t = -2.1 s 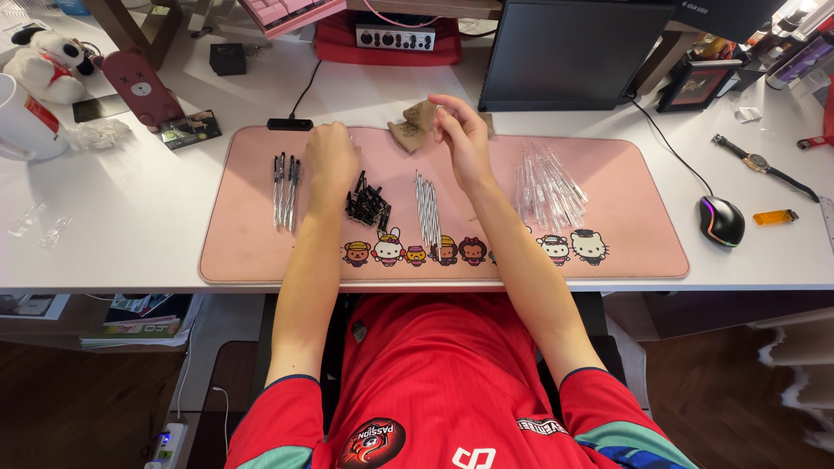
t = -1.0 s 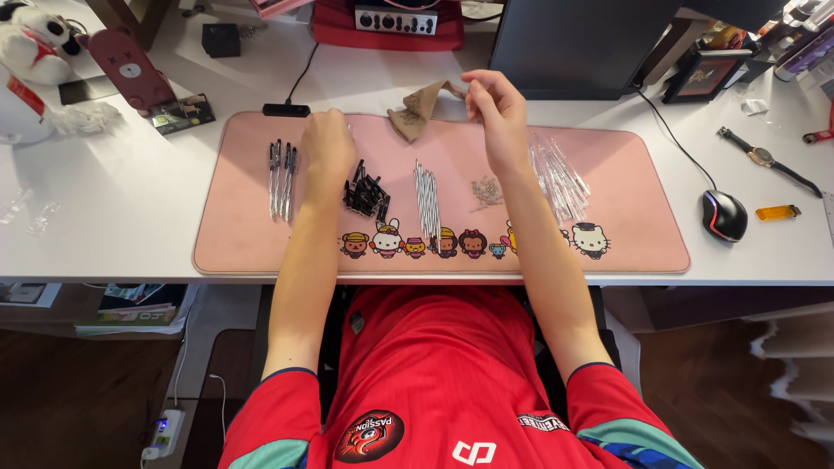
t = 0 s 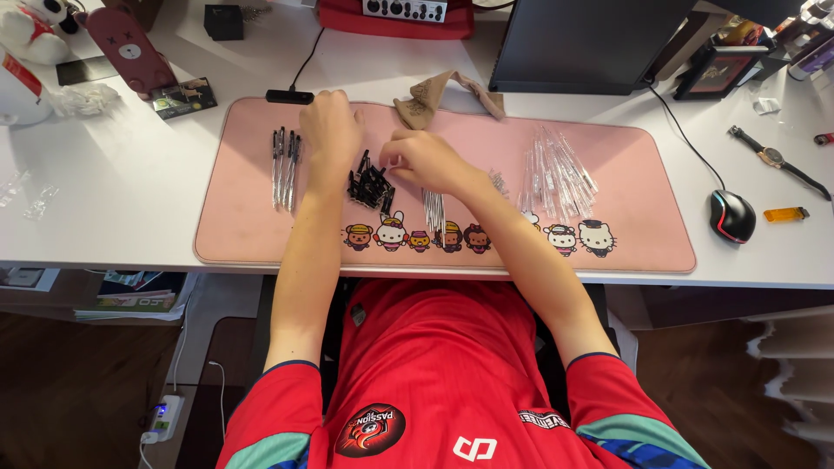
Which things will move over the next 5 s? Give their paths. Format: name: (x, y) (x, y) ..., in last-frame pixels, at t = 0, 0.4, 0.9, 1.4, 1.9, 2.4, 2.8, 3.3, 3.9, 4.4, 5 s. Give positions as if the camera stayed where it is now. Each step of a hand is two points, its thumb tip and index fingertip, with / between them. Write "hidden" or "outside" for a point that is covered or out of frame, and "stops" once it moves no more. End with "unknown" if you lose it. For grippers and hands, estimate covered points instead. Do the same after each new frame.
black pen cap: hidden hidden hidden (387, 157) (388, 141) (411, 111) (417, 92) (425, 99) (417, 92) (410, 85) (384, 67)
black pen cap: hidden hidden hidden hidden (392, 144) (413, 115) (408, 117) (404, 158) hidden hidden hidden
left hand: (357, 114)/(342, 113) (358, 113)/(344, 111) (360, 108)/(345, 113) (362, 97)/(350, 106) (392, 96)/(393, 112) (397, 103)/(397, 101) (407, 108)/(395, 113) (400, 144)/(393, 150) (390, 163)/(392, 164) (420, 97)/(420, 111) (392, 79)/(397, 88)
right hand: (393, 172)/(388, 167) (390, 172)/(392, 168) (398, 177)/(408, 177) (402, 164)/(406, 172) (408, 148)/(406, 156) (424, 112)/(428, 124) (429, 96)/(430, 99) (440, 103)/(441, 106) (437, 108)/(433, 105) (425, 97)/(431, 101) (440, 96)/(451, 93)

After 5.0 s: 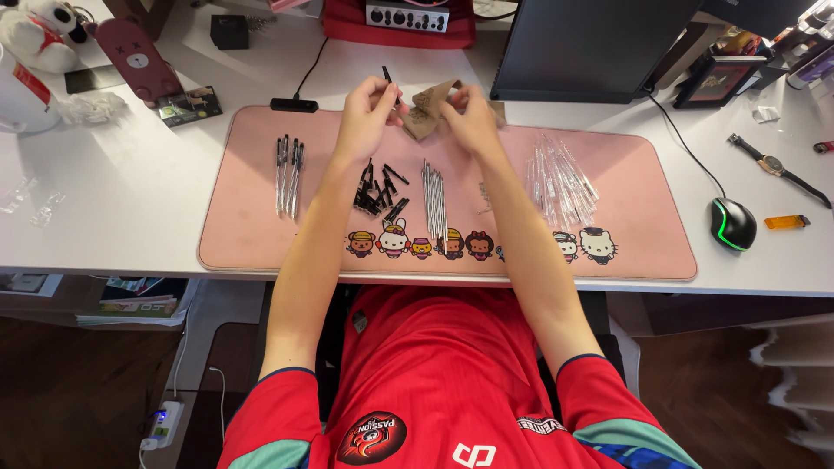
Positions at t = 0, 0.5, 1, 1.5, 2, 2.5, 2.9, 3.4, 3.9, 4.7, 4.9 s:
brown cloth: (430, 109) (425, 106) (429, 99) (444, 117) (465, 115) (455, 118) stops
black pen cap: (387, 76) (405, 79) (415, 77) (428, 87) (430, 95) hidden hidden hidden hidden hidden (426, 93)
left hand: (395, 87)/(399, 96) (401, 88)/(408, 92) (409, 87)/(403, 93) (421, 97)/(416, 103) (426, 104)/(426, 105) (421, 100)/(422, 101) (422, 100)/(423, 103) (422, 100)/(422, 103) (421, 100)/(423, 103) (421, 98)/(420, 97) (422, 100)/(419, 95)
right hand: (442, 104)/(453, 101) (435, 79)/(441, 78) (440, 106)/(428, 71) (428, 91)/(419, 79) (441, 78)/(421, 82) (437, 83)/(433, 97) (436, 81)/(435, 103) (433, 86)/(428, 95) (435, 79)/(419, 90) (432, 82)/(419, 82) (435, 85)/(426, 82)

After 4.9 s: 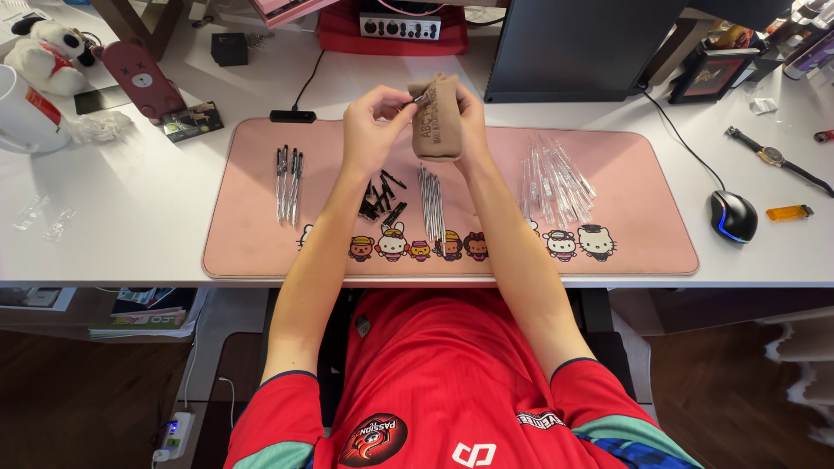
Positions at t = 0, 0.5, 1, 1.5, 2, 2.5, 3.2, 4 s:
black pen cap: (418, 99) (385, 84) (390, 96) hidden hidden hidden hidden hidden
left hand: (414, 106)/(412, 102) (387, 84)/(390, 82) (415, 105)/(398, 95) (414, 105)/(404, 98) (413, 107)/(397, 96) (406, 97)/(397, 94) (409, 105)/(395, 101) (413, 105)/(398, 103)
right hand: (426, 91)/(418, 89) (433, 85)/(415, 88) (411, 101)/(411, 105) (428, 81)/(409, 96) (420, 88)/(419, 105) (434, 76)/(416, 100) (427, 83)/(412, 96) (419, 95)/(415, 98)

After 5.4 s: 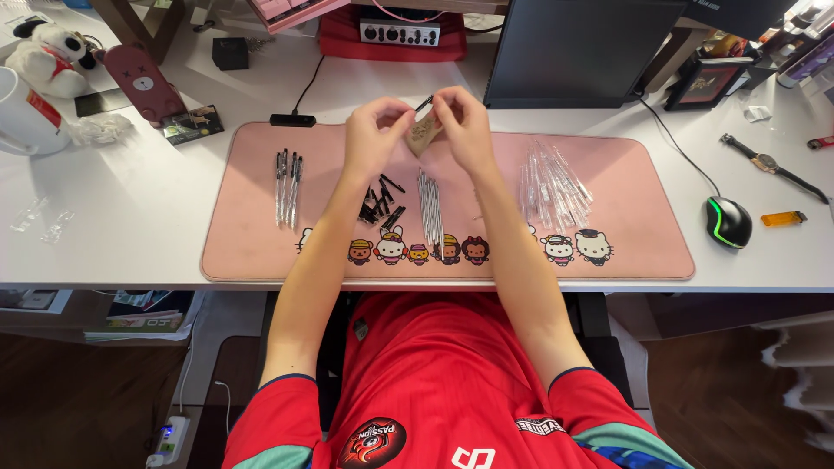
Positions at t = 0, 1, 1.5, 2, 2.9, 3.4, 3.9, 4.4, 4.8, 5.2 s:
black pen cap: (424, 104) (430, 104) (431, 103) (439, 108) (441, 113) (439, 113) (427, 119) (425, 118) (421, 117) (425, 107)
clear pen barrel: hidden (353, 141) (364, 133) (402, 146) (408, 148) (405, 151) (397, 151) (395, 151) (394, 151) (403, 143)
left hand: (413, 116)/(415, 115) (352, 144)/(343, 144) (373, 113)/(371, 117) (415, 130)/(414, 135) (421, 143)/(420, 144) (419, 140)/(419, 143) (416, 129)/(417, 136) (416, 128)/(419, 128) (413, 130)/(416, 127) (414, 117)/(422, 123)
right hand: (434, 98)/(431, 106) (447, 94)/(445, 92) (449, 94)/(450, 91) (453, 90)/(450, 92) (450, 90)/(450, 97) (444, 93)/(446, 100) (429, 102)/(432, 110) (426, 104)/(424, 110) (425, 107)/(417, 103) (429, 102)/(427, 90)

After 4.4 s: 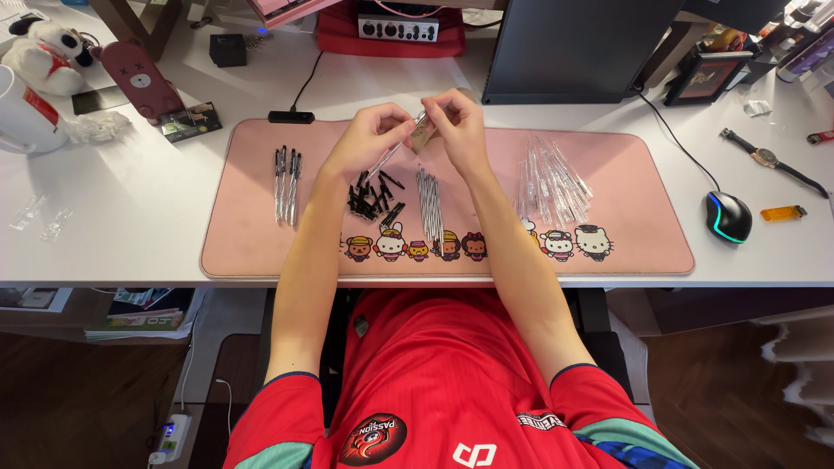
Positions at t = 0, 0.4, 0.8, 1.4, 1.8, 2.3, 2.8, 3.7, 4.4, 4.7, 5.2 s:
black pen cap: (424, 115) (420, 113) (424, 104) (435, 100) (436, 96) (437, 87) (435, 86) (445, 85) (453, 88) (449, 90) (397, 139)
clear pen barrel: (394, 149) (393, 148) (402, 140) (414, 131) (416, 128) (419, 124) (417, 123) (420, 121) (416, 84) (412, 83) (403, 103)
left hand: (415, 125)/(418, 125) (412, 126)/(415, 123) (413, 114)/(421, 120) (420, 125)/(424, 134) (419, 123)/(427, 128) (420, 123)/(427, 131) (419, 121)/(424, 130) (424, 124)/(425, 124) (334, 69)/(399, 80) (348, 70)/(395, 75) (401, 96)/(417, 110)
right hand: (425, 100)/(423, 107) (424, 103)/(415, 99) (428, 98)/(426, 86) (448, 88)/(444, 77) (448, 86)/(442, 76) (438, 91)/(444, 66) (419, 106)/(440, 66) (428, 96)/(421, 104) (454, 85)/(443, 82) (450, 87)/(439, 85) (443, 93)/(414, 92)

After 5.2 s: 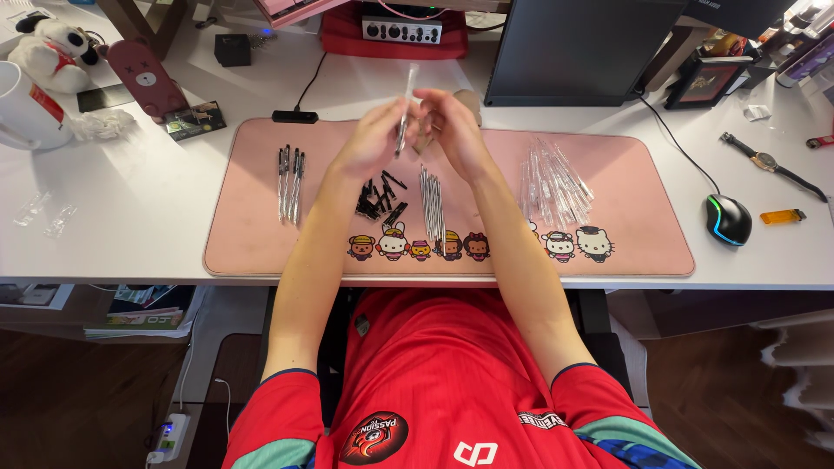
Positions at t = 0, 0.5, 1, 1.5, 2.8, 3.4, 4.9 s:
black pen cap: (400, 139) (406, 115) (394, 82) (380, 73) (428, 104) (458, 89) (396, 111)
clear pen barrel: (407, 104) (441, 101) (434, 89) (400, 111) (423, 143) (424, 112) (433, 97)
left hand: (404, 96)/(420, 111) (385, 90)/(420, 107) (385, 90)/(400, 84) (389, 93)/(379, 68) (422, 123)/(419, 82) (413, 112)/(423, 105) (380, 86)/(408, 102)
right hand: (446, 95)/(417, 93) (452, 89)/(444, 96) (454, 89)/(441, 84) (458, 90)/(420, 101) (425, 108)/(413, 117) (450, 88)/(438, 95) (453, 88)/(441, 88)

